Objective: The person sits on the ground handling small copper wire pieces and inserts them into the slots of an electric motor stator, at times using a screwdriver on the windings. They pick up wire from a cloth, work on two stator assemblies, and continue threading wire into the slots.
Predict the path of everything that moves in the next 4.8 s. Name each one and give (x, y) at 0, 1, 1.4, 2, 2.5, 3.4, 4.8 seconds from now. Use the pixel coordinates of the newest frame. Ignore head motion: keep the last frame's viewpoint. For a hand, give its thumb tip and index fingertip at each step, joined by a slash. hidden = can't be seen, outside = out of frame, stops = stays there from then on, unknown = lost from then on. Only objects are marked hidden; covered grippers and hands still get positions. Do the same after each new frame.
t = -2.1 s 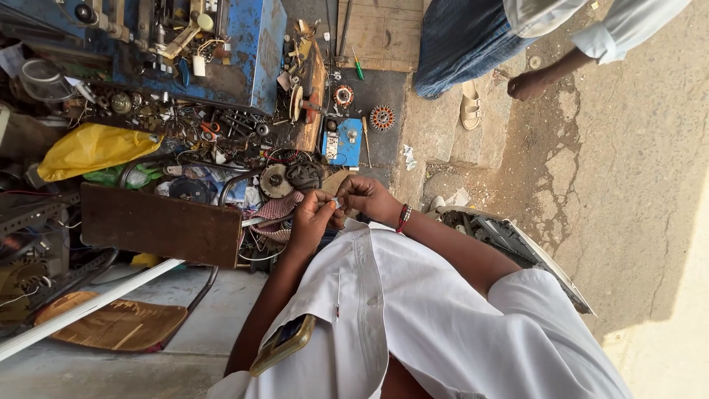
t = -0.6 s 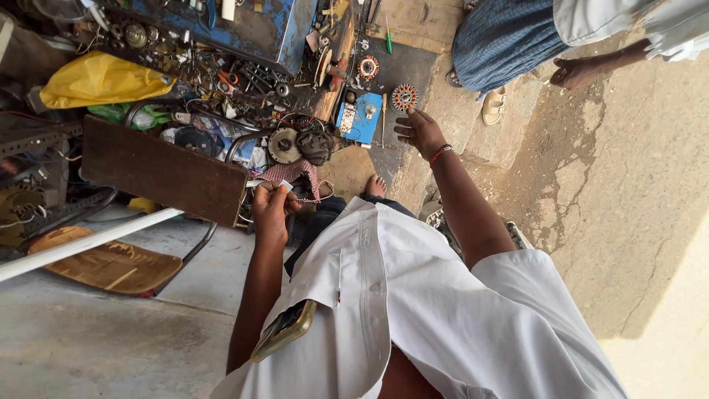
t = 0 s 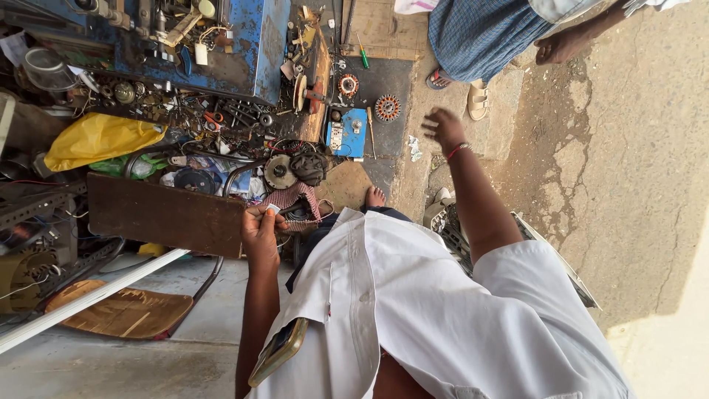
small white insulation paper piece: (274, 209) (330, 189) (340, 186) (333, 179) (342, 165) (343, 170) (348, 175)
left hand: (270, 209)/(268, 209) (326, 190)/(325, 191) (336, 186)/(334, 187) (328, 180)/(328, 180) (337, 165)/(336, 164) (338, 169)/(335, 169) (349, 181)/(346, 176)
right hand: (427, 99)/(425, 95) (363, 172)/(355, 169) (345, 186)/(342, 182) (338, 180)/(336, 178) (350, 165)/(347, 160) (354, 176)/(348, 167) (354, 181)/(358, 177)

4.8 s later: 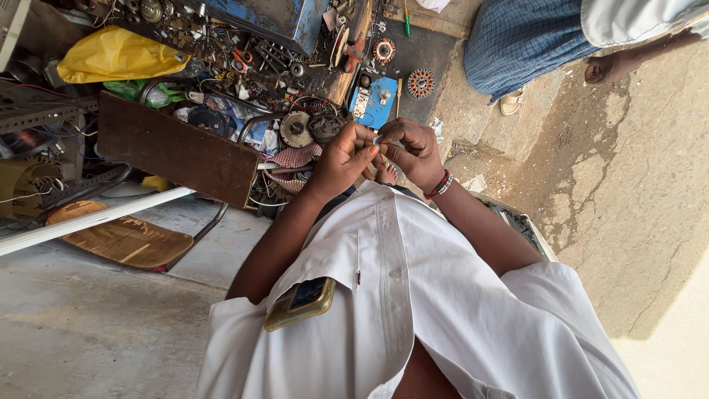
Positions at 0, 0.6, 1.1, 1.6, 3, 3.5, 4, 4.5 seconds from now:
left hand: (375, 147)/(373, 141) (370, 141)/(370, 137) (370, 142)/(368, 139) (370, 147)/(368, 141) (341, 135)/(340, 134) (304, 155)/(304, 152) (351, 146)/(352, 145) (373, 127)/(372, 132)
right hand: (381, 149)/(386, 144) (379, 145)/(383, 133) (378, 145)/(378, 137) (379, 150)/(379, 142) (489, 234)/(490, 233) (489, 233)/(489, 233) (522, 168)/(522, 167) (611, 117)/(613, 114)

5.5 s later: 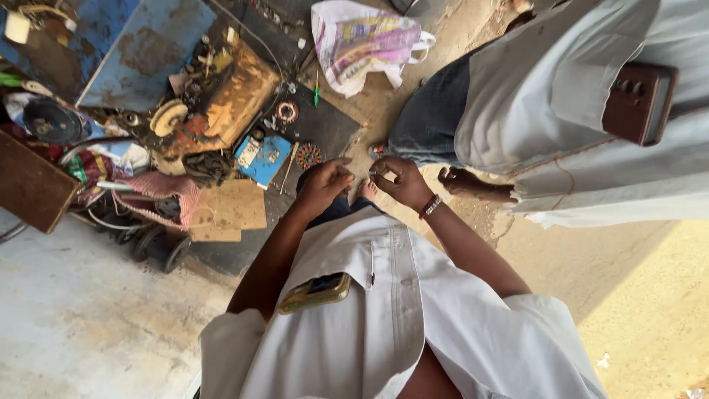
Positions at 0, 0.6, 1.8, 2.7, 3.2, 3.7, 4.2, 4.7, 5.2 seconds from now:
white and pink printed cloth bag: (363, 47) (363, 47) (363, 47) (356, 43) (345, 51) (301, 7) (283, 27) (302, 43) (302, 43)
left hand: (351, 176)/(353, 162) (335, 174)/(336, 168) (322, 186)/(322, 185) (312, 194)/(315, 193) (310, 204)/(311, 201) (309, 213)/(309, 209) (299, 210)/(300, 206) (320, 172)/(321, 171) (328, 179)/(324, 176)
right hand: (371, 176)/(372, 172) (342, 174)/(337, 168) (378, 83)/(385, 53) (372, 75)/(371, 33) (351, 38)/(347, 34) (306, 2)/outside (269, 23)/(260, 7) (329, 173)/(312, 165) (333, 178)/(323, 178)

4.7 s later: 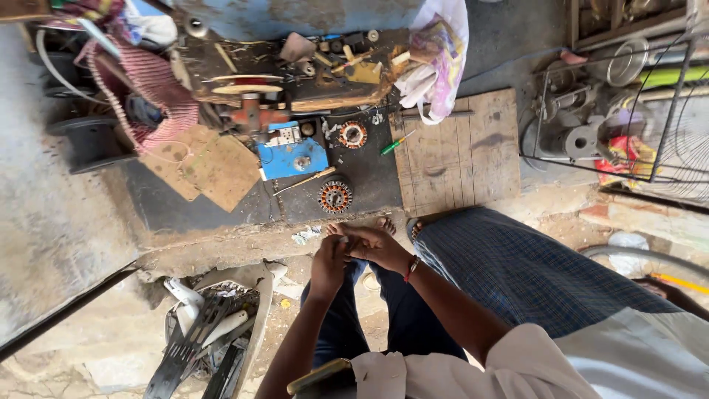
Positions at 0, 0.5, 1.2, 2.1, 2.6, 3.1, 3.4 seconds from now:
small white insulation paper piece: hidden (352, 268) (334, 276) (323, 278) (336, 227) (316, 206) (314, 211)
left hand: (343, 242)/(343, 238) (349, 271)/(347, 261) (337, 271)/(337, 265) (326, 277)/(322, 269) (305, 304)/(300, 298) (319, 315)/(308, 305) (319, 318)/(308, 310)
right hand: (351, 253)/(341, 228) (353, 271)/(343, 260) (326, 276)/(320, 269) (313, 278)/(307, 268) (324, 228)/(322, 220) (306, 206)/(305, 201) (304, 210)/(303, 206)

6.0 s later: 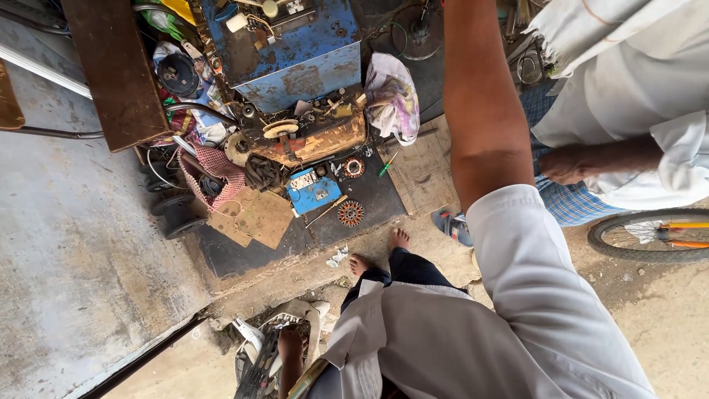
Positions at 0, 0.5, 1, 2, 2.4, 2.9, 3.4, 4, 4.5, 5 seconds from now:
small white insulation paper piece: hidden hidden hidden hidden hidden (413, 266) (354, 257) (308, 251) (294, 269) (340, 262)
left hand: (297, 324)/(300, 314) (300, 316)/(303, 309) (298, 309)/(301, 300) (358, 267)/(358, 258) (381, 262)/(384, 260) (412, 271)/(412, 268) (368, 272)/(367, 271) (307, 252)/(303, 251) (297, 271)/(291, 271) (343, 263)/(339, 264)

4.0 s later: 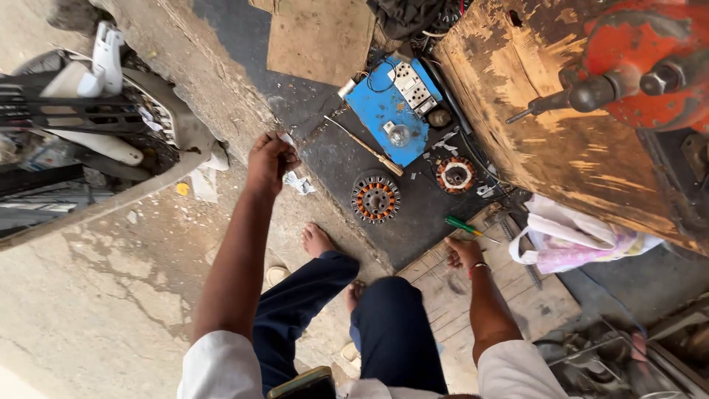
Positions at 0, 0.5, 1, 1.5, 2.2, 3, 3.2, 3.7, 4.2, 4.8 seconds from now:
small white insulation paper piece: (288, 141) (245, 123) (287, 213) (387, 251) (416, 253) (414, 234) (407, 223) (370, 163) (374, 148) (372, 154)
left hand: (286, 140)/(285, 130) (244, 130)/(240, 119) (288, 219)/(283, 212) (382, 255)/(382, 251) (413, 252)/(414, 256) (413, 238)/(416, 237) (403, 233)/(405, 228) (390, 197)/(376, 182) (392, 185)/(383, 179) (389, 193)/(376, 184)
right hand: (437, 229)/(439, 245) (440, 230)/(444, 245) (435, 227)/(441, 237) (442, 221)/(436, 221) (422, 260)/(414, 251) (419, 235)/(413, 232) (413, 221)/(407, 215) (370, 166)/(366, 158) (378, 148)/(373, 143) (376, 158)/(371, 151)

